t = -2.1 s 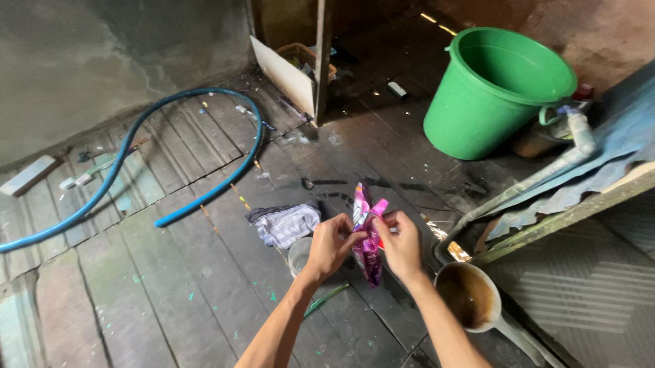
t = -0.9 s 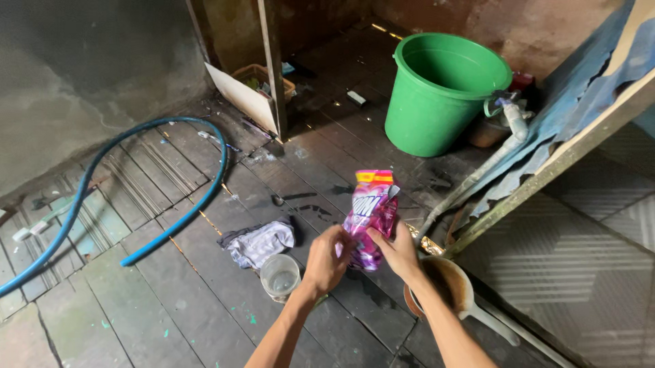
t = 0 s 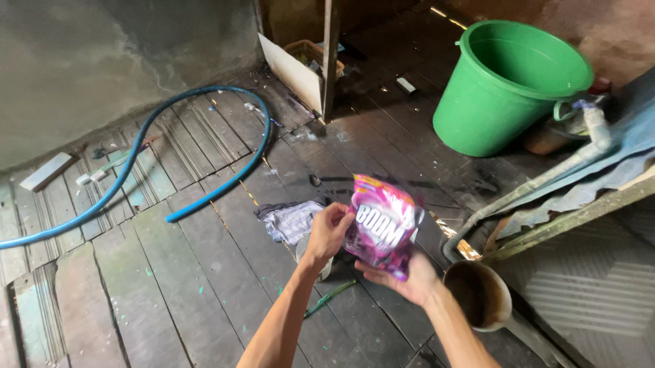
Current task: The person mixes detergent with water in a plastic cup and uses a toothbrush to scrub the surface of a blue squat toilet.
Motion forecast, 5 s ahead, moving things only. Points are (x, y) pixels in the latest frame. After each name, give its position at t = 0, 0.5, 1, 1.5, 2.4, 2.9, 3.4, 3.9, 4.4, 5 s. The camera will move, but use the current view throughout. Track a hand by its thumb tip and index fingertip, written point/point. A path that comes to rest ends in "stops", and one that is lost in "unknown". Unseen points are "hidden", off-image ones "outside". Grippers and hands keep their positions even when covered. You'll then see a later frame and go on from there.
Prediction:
pink BOOM detergent bag: (382, 227) (370, 231) (369, 220) (362, 219) (361, 221) (357, 223) (357, 224) (360, 221) (360, 222) (365, 217)
left hand: (353, 215)/(352, 217) (321, 215)/(327, 208) (309, 224)/(310, 220) (312, 227)/(308, 225) (311, 229)/(309, 228) (307, 233)/(306, 232) (311, 235)/(310, 233) (309, 232)/(309, 231) (308, 233)/(308, 232) (310, 257)/(303, 226)
right hand: (402, 236)/(370, 241) (396, 235)/(384, 234) (390, 223)/(409, 207) (380, 219)/(408, 194) (381, 220)/(405, 200) (379, 220)/(401, 199) (376, 221)/(400, 199) (380, 220)/(404, 198) (382, 220)/(405, 199) (392, 219)/(404, 205)

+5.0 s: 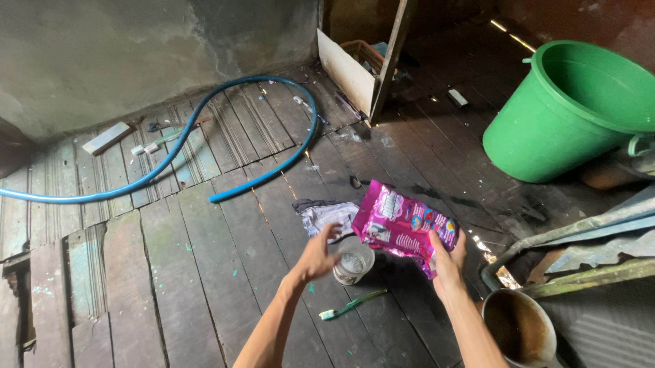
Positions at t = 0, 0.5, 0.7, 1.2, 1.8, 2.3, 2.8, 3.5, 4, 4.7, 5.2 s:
pink BOOM detergent bag: (404, 226) (399, 235) (397, 235) (397, 236) (398, 235) (405, 250) (463, 274) (433, 230) (406, 205) (395, 194) (395, 194)
red and white sachet: hidden hidden hidden hidden hidden (445, 246) (445, 246) (445, 246) (445, 246) (440, 239) (425, 248)
left hand: (342, 256)/(340, 224) (353, 286)/(341, 242) (355, 287)/(344, 242) (355, 285)/(345, 242) (354, 285)/(341, 240) (368, 233)/(372, 193) (427, 235)/(430, 228) (418, 210)/(417, 205) (391, 202)/(388, 182) (417, 236)/(432, 227) (401, 249)/(420, 234)
right hand: (433, 233)/(447, 221) (424, 237)/(449, 223) (423, 236)/(447, 222) (423, 237)/(450, 220) (425, 239)/(445, 228) (434, 257)/(428, 258) (484, 280)/(463, 275) (437, 248)/(441, 242) (413, 225)/(414, 222) (437, 263)/(444, 243) (436, 263)/(436, 249)

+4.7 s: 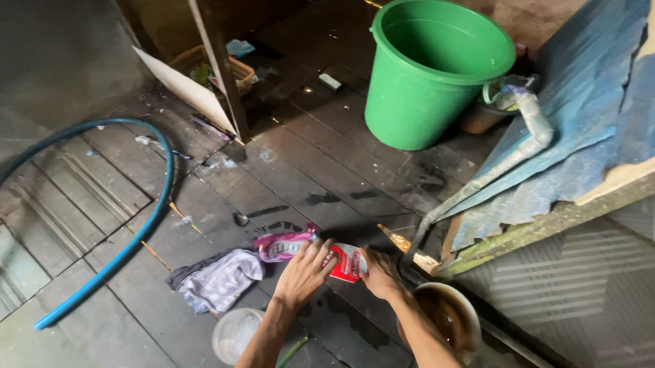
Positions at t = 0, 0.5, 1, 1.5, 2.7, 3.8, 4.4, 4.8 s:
red and white sachet: (347, 263) (336, 279) (367, 292) (351, 318) (278, 351) (265, 350) (272, 334) (235, 356)
left hand: (323, 269)/(335, 252) (316, 280)/(330, 255) (341, 285)/(339, 285) (323, 302)/(329, 302) (284, 342)/(288, 336) (263, 332)/(265, 332) (234, 340)/(231, 324) (236, 327)/(237, 318)
right hand: (361, 272)/(360, 248) (357, 280)/(354, 261) (404, 267)/(396, 271) (351, 330)/(344, 308) (289, 348)/(280, 321) (277, 336)/(273, 320) (287, 312)/(289, 312) (273, 316)/(267, 312)

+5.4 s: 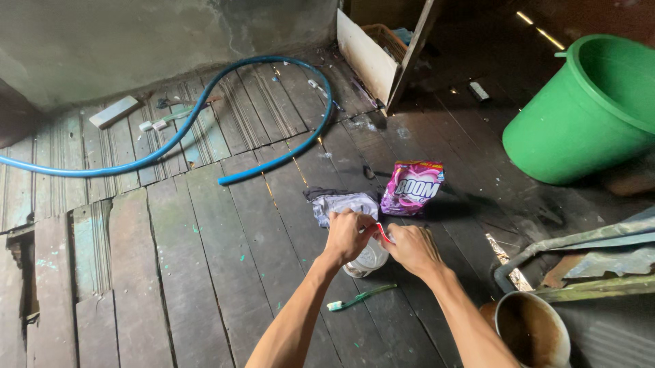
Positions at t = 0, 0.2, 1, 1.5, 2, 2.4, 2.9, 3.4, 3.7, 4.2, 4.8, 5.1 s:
red and white sachet: (383, 233) (383, 232) (401, 244) (397, 234) (395, 241) (399, 243) (408, 250) (397, 246) (396, 254) (402, 254) (399, 254) (387, 247)
left hand: (377, 229)/(375, 226) (375, 228)/(375, 227) (373, 228)/(374, 225) (377, 224)/(377, 221) (376, 229)/(375, 225) (375, 225)/(377, 218) (382, 228)/(382, 219) (387, 260)/(389, 255) (385, 266)/(388, 266) (389, 264)/(392, 266) (362, 245)/(359, 252) (344, 238)/(344, 237)
right hand: (382, 239)/(392, 237) (378, 239)/(386, 237) (412, 252)/(420, 256) (412, 245)/(416, 257) (406, 244)/(413, 242) (407, 245)/(401, 234) (404, 254)/(411, 252) (396, 249)/(392, 247) (397, 264)/(394, 252) (398, 257)/(392, 244) (394, 251)/(399, 255) (395, 246)/(395, 247)

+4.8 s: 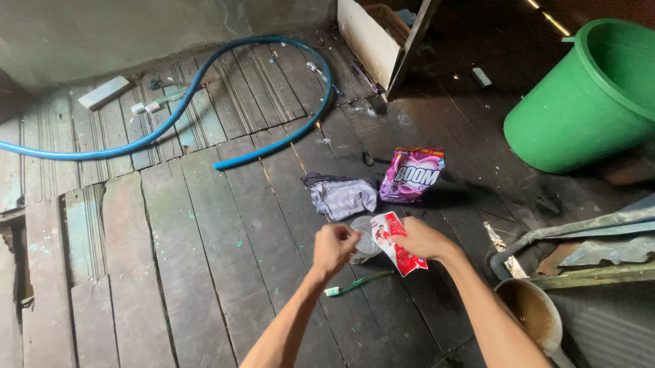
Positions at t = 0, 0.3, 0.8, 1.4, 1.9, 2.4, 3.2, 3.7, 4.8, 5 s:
red and white sachet: (397, 243) (386, 236) (383, 233) (383, 231) (393, 228) (395, 223) (394, 227) (412, 228) (532, 276) (535, 279)
left hand: (360, 234)/(357, 240) (342, 227)/(342, 226) (343, 225)/(343, 224) (344, 228)/(344, 224) (342, 224)/(345, 223) (358, 254)/(354, 210) (366, 259)/(361, 213) (361, 257)/(363, 212) (507, 286)/(495, 283) (512, 288)/(499, 283)
right hand: (392, 240)/(397, 245) (394, 235)/(393, 236) (378, 228)/(388, 237) (377, 234)/(384, 231) (384, 232)/(389, 232) (384, 220)/(395, 228) (391, 228)/(396, 227) (405, 225)/(405, 223) (518, 305)/(514, 298) (522, 308)/(522, 307)

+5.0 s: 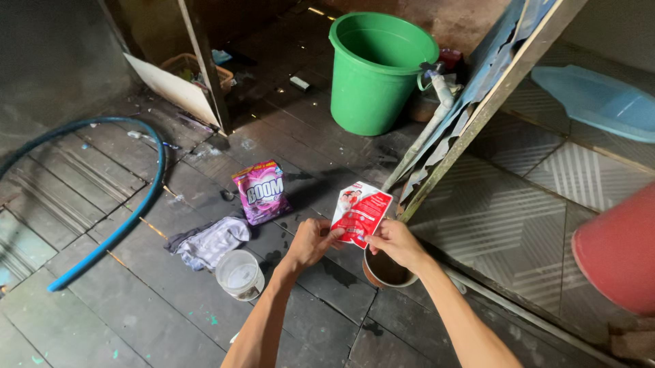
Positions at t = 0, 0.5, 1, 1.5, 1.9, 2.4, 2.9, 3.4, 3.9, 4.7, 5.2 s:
red and white sachet: (360, 214) (351, 196) (354, 209) (348, 208) (343, 205) (344, 204) (326, 199) (334, 202) (336, 227) (327, 217) (321, 218)
left hand: (344, 230)/(342, 232) (334, 219)/(330, 220) (335, 227)/(333, 226) (332, 225)/(332, 226) (325, 218)/(326, 220) (331, 227)/(329, 225) (319, 225)/(325, 209) (318, 212)/(323, 219) (320, 226)/(317, 227) (311, 215)/(311, 212) (307, 218)/(303, 200)
right hand: (367, 239)/(367, 238) (355, 226)/(372, 224) (341, 242)/(340, 224) (343, 234)/(340, 223) (343, 228)/(347, 225) (339, 224)/(342, 219) (344, 231)/(339, 219) (352, 228)/(359, 226) (351, 227)/(351, 223) (336, 221)/(336, 216) (327, 215)/(332, 190)

